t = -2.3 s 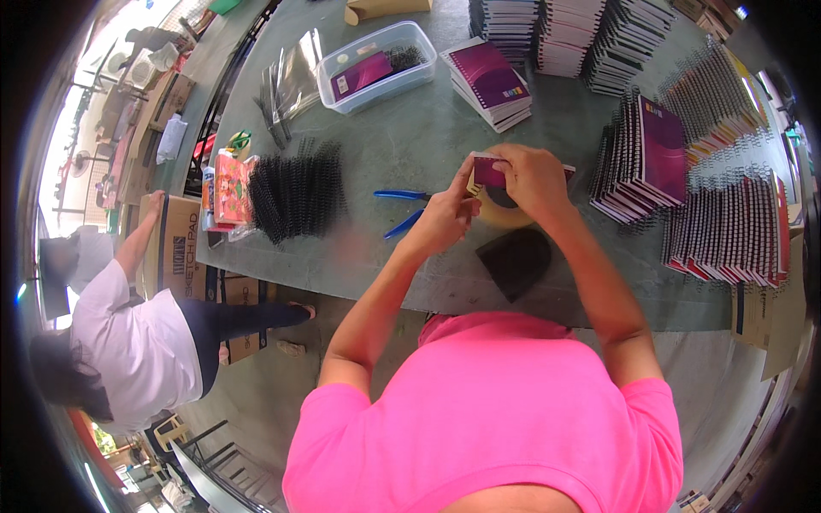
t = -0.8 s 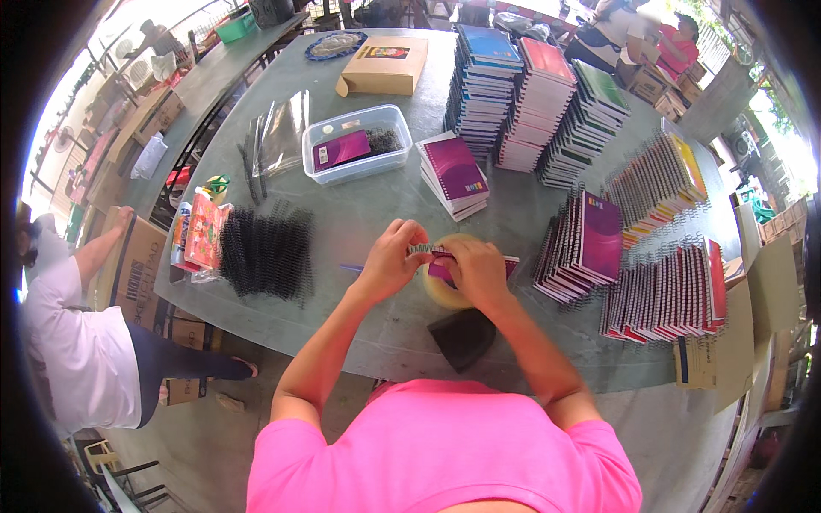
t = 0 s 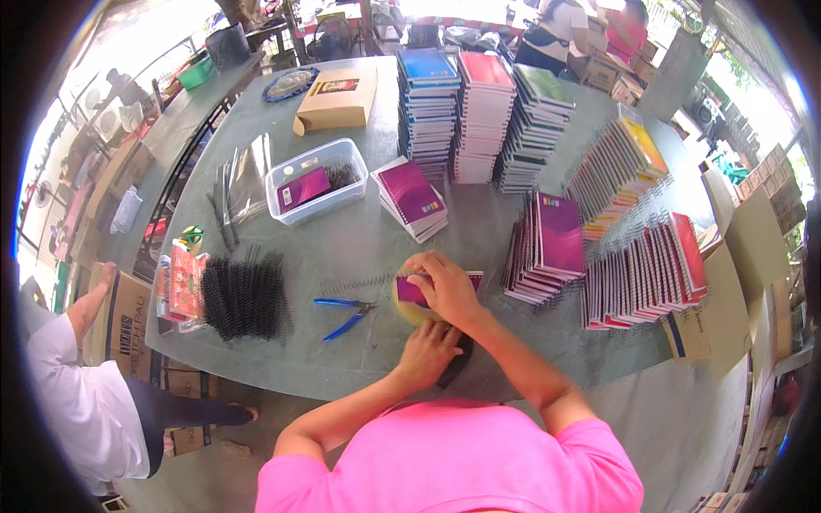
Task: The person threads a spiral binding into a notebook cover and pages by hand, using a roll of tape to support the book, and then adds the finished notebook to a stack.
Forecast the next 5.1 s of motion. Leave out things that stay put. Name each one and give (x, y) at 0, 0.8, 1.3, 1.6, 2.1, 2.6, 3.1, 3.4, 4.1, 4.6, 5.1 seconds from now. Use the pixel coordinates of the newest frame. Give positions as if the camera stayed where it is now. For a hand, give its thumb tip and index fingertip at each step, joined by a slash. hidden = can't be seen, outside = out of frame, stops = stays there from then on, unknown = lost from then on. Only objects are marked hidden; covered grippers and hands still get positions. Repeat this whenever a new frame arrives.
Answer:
purple notebook: (430, 287) (439, 282) (448, 285) (448, 286) (429, 279) (444, 283) (442, 284) (438, 280) (440, 281) stops
black spiral coil: (366, 282) (362, 284) (359, 285) (377, 278) (407, 267) (408, 275) (404, 274) (401, 274) (444, 271) stops
black rubber pad: (454, 359) (401, 281) (426, 312) (419, 277) (431, 367) (428, 360) stops
left hand: (452, 353)/(452, 328) (392, 280)/(398, 260) (413, 293)/(422, 276) (417, 278)/(426, 257) (441, 326)/(445, 307) (431, 285)/(438, 268) (425, 284)/(431, 271) (424, 281)/(426, 265) (421, 277)/(424, 264) (426, 281)/(427, 268) (435, 283)/(435, 270)
right hand: (411, 279)/(413, 263) (446, 286)/(441, 273) (443, 290)/(438, 276) (444, 296)/(438, 281) (446, 290)/(440, 272) (451, 290)/(449, 282) (449, 286)/(442, 273) (442, 284)/(439, 273) (440, 281)/(439, 270) (449, 280)/(447, 265) (456, 283)/(452, 270)

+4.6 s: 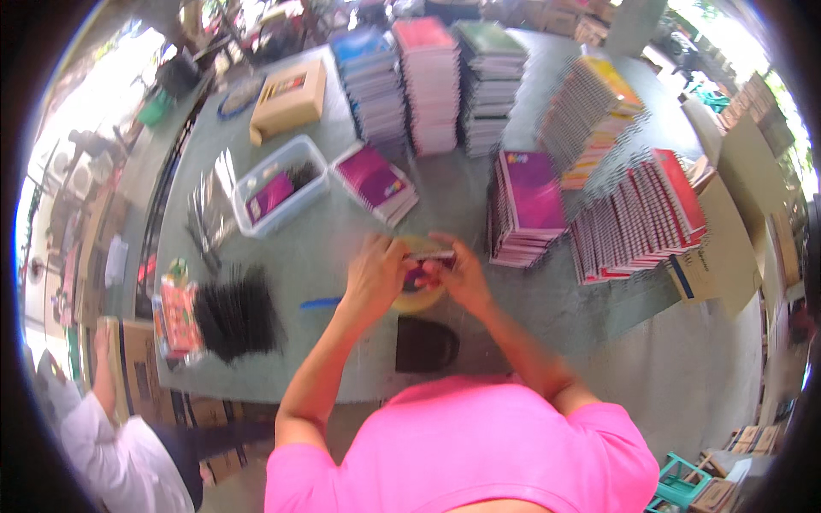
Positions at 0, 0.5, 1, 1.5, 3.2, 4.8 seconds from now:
purple notebook: (416, 267) (424, 264) (412, 265) (407, 270) (543, 189) (543, 189)
black spiral coil: (417, 255) (423, 251) (404, 254) (402, 271) (519, 188) (519, 188)
left hand: (404, 265)/(402, 252) (414, 266)/(410, 253) (438, 267)/(442, 252) (449, 275)/(452, 266) outside (376, 421)/(382, 375)
right hand: (428, 260)/(425, 244) (436, 262)/(430, 249) (443, 266)/(437, 268) (451, 267)/(447, 256) unknown

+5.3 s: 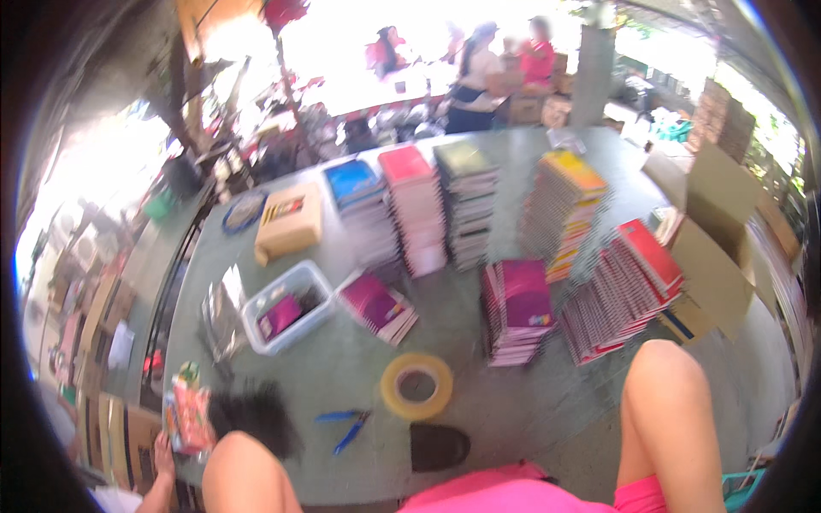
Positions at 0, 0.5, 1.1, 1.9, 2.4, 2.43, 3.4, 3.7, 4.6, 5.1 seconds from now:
left hand: outside (387, 322)/(378, 309) (390, 334)/(384, 311) (371, 364)/(370, 357) (373, 363)/(372, 357) (373, 363)/(371, 357) (366, 314)/(374, 317) (371, 301)/(381, 305) stops

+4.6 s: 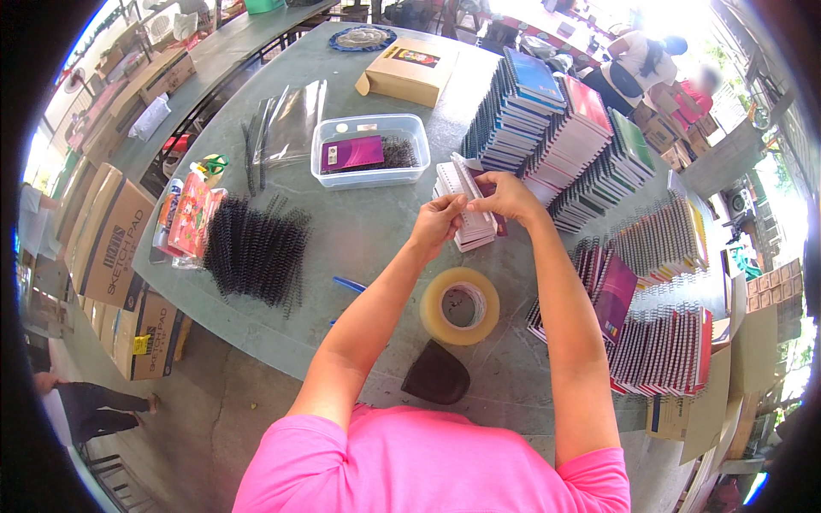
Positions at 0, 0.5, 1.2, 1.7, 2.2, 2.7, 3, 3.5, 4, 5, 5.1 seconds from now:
purple notebook: (472, 190) (472, 188) (473, 189) (470, 188) (468, 196) (476, 279) (473, 288) (463, 287) (476, 273) (470, 276) (469, 277)
left hand: (462, 197)/(465, 206) (460, 198)/(465, 207) (483, 231)/(475, 210) (474, 216)/(462, 203) (466, 206)/(455, 180) (460, 288)/(463, 255) (464, 296)/(466, 280) (399, 286)/(392, 274) (317, 284)/(307, 290) (288, 301)/(274, 296) (284, 299)/(273, 294)
right hand: (470, 209)/(474, 185) (470, 208)/(476, 183) (472, 206)/(474, 187) (477, 205)/(474, 186) (491, 209)/(485, 186) (487, 290)/(493, 277) (471, 300)/(479, 285) (467, 291)/(465, 279) (480, 278)/(478, 266) (474, 279)/(474, 269) (474, 281)/(474, 271)

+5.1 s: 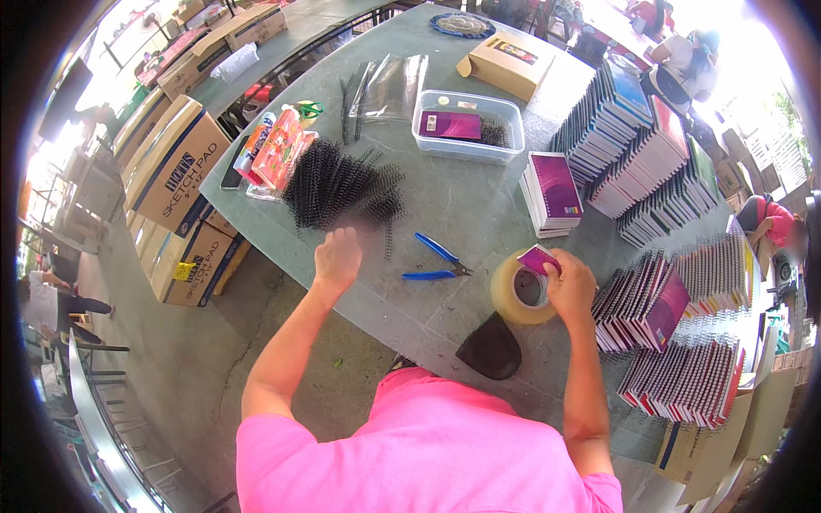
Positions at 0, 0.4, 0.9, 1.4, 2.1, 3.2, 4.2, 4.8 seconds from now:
black rubber pad: (490, 349) (490, 349) (490, 349) (490, 349) (490, 349) (490, 349) (507, 347) (547, 260)
purple notebook: (543, 262) (543, 264) (547, 261) (550, 266) (543, 267) (546, 268) (547, 272) (547, 279)
black spiral coil: hidden (387, 210) (435, 219) (487, 230) (487, 233) (496, 229) (511, 235) (516, 242)
left hand: (357, 247)/(347, 240) (385, 221)/(376, 215) (489, 225)/(501, 202) (523, 257)/(524, 248) (514, 261)/(513, 246) (518, 265)/(515, 256) (500, 330)/(508, 309) (522, 257)/(546, 235)
right hand: (546, 267)/(548, 257) (546, 264)/(547, 251) (542, 257)/(542, 247) (545, 260)/(541, 247) (536, 266)/(532, 252) (525, 253)/(529, 251) (551, 285)/(557, 273) (547, 285)/(549, 272)

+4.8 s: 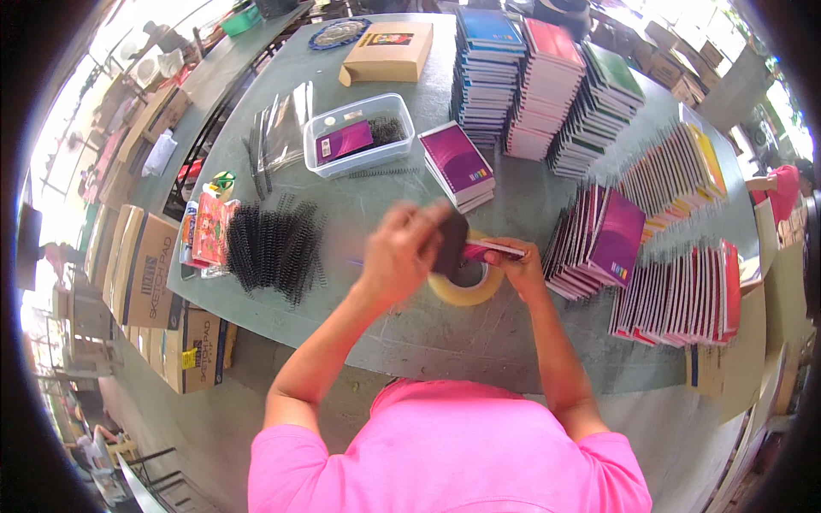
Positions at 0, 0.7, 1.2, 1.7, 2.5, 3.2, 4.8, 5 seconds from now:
black rubber pad: (448, 241) (437, 331) (437, 331) (437, 331) (437, 331) (437, 331) (446, 233) (454, 283)
purple notebook: (480, 250) (464, 249) (463, 248) (463, 250) (460, 249) (460, 251) (486, 258) (489, 257)
left hand: (430, 245)/(444, 215) (424, 251)/(429, 237) (421, 248)/(423, 231) (418, 234)/(422, 233) (429, 239)/(424, 221) (436, 231)/(430, 227) (446, 231)/(449, 214) (454, 259)/(463, 245)
right hand: (481, 256)/(480, 242) (462, 257)/(459, 240) (462, 252)/(456, 235) (463, 248)/(460, 227) (458, 245)/(461, 230) (467, 247)/(460, 231) (489, 260)/(487, 242) (489, 261)/(486, 243)

